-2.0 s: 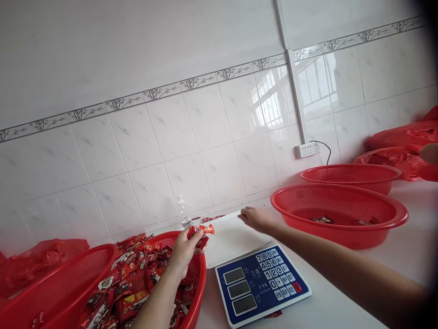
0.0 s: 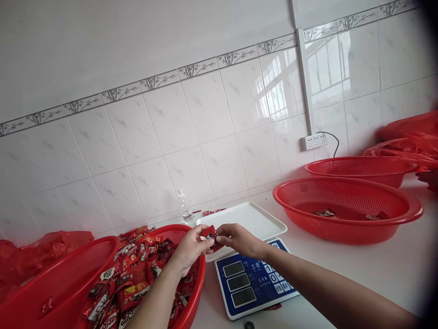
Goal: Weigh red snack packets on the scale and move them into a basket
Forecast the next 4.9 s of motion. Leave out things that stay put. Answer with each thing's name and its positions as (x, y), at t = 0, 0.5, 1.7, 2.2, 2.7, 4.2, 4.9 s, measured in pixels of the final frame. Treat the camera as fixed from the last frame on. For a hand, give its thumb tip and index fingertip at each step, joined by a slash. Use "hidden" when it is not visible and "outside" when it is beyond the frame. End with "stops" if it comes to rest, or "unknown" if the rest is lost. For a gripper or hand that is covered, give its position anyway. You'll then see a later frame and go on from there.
orange-red snack packet: (228, 226) (237, 223) stops
dark red snack packet: (211, 238) (232, 233) (234, 228) stops
left hand: (218, 240)/(216, 231) (212, 231)/(209, 226) (191, 272)/(190, 260) (191, 274)/(190, 266) (182, 257)/(187, 253) (192, 258)/(189, 255) (201, 215)/(201, 221)
right hand: (215, 238)/(213, 242) (233, 227)/(232, 223) (241, 240)/(235, 236) (244, 236)/(237, 233) (245, 232)/(238, 231) (245, 229)/(240, 229) (248, 226)/(242, 226)

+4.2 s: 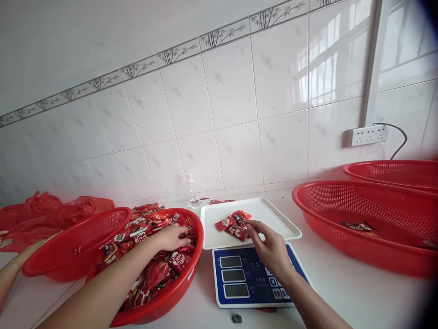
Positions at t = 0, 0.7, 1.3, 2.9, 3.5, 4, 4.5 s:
orange-red snack packet: (242, 216) (242, 216) (242, 216) hidden (248, 219) (184, 185) hidden
small red snack packet: hidden (210, 209) (210, 223) hidden hidden hidden hidden
left hand: (191, 241)/(189, 237) (204, 202)/(204, 209) (249, 224)/(239, 214) unknown
right hand: (249, 225)/(243, 224) (252, 223)/(246, 221) (256, 220)/(250, 218) (260, 218)/(255, 216) (259, 220)/(254, 218) (259, 220)/(256, 217) (253, 225)/(250, 222)

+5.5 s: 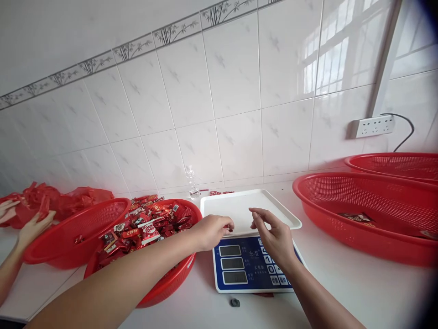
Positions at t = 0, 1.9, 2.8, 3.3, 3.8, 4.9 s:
red snack packet with white logo: (229, 227) (220, 217) (230, 216) (221, 220) hidden (223, 223)
left hand: (228, 230)/(235, 233) (193, 237)/(196, 234) (231, 219)/(228, 216) (231, 224)/(229, 220) (229, 216)/(225, 215) (191, 217)/(185, 207)
right hand: (254, 214)/(248, 211) (252, 215)/(244, 211) (250, 216)/(243, 214) (250, 216)/(243, 215) (240, 223)/(236, 215) (245, 220)/(239, 214)

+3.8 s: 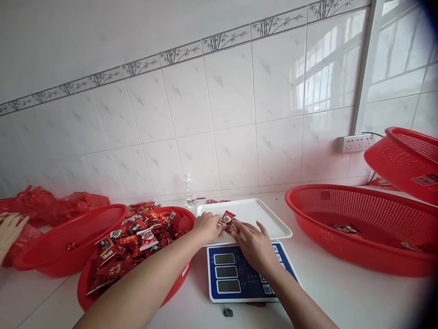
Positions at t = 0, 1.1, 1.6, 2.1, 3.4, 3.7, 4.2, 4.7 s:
left hand: (225, 224)/(221, 223) (188, 225)/(182, 214) unknown
right hand: (235, 231)/(232, 223) (239, 228)/(235, 222) (240, 226)/(235, 221) (244, 224)/(238, 221) (241, 229)/(238, 224) stops

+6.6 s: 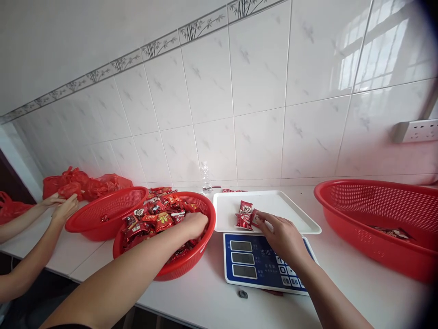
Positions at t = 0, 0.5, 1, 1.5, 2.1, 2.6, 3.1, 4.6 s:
small orange candy packet: hidden hidden (165, 205) (232, 219) (225, 214) stops
red and yellow snack packet: hidden (197, 217) (197, 217) (197, 217) (197, 217) (197, 220) (190, 203) (233, 215)
left hand: (206, 226)/(205, 229) (176, 204)/(173, 202) (163, 211)/(170, 206) (233, 216)/(234, 203) (199, 208)/(198, 206) (194, 225)/(194, 217) (184, 208)/(191, 202) (219, 197)/(225, 198)

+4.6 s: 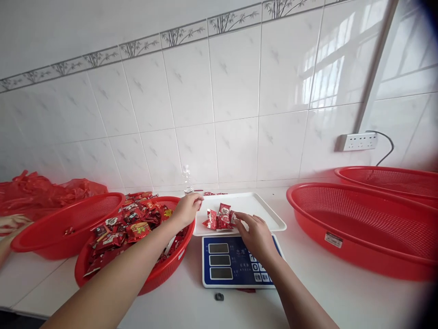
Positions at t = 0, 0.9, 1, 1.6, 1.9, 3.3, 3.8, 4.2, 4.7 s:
left hand: (198, 201)/(204, 202) (209, 263)/(215, 267) (205, 258)/(211, 262) (206, 257)/(210, 262) (206, 257)/(210, 263) (208, 256)/(210, 265) (206, 255)/(208, 263) (207, 256)/(210, 263) (217, 270)/(224, 273)
right hand: (237, 219)/(232, 215) (210, 218)/(214, 213) (213, 212)/(218, 210) (272, 183)/(277, 187) (319, 201)/(331, 201) (307, 189)/(312, 193) (226, 218)/(221, 214) (285, 195)/(280, 193) (234, 219)/(231, 212)

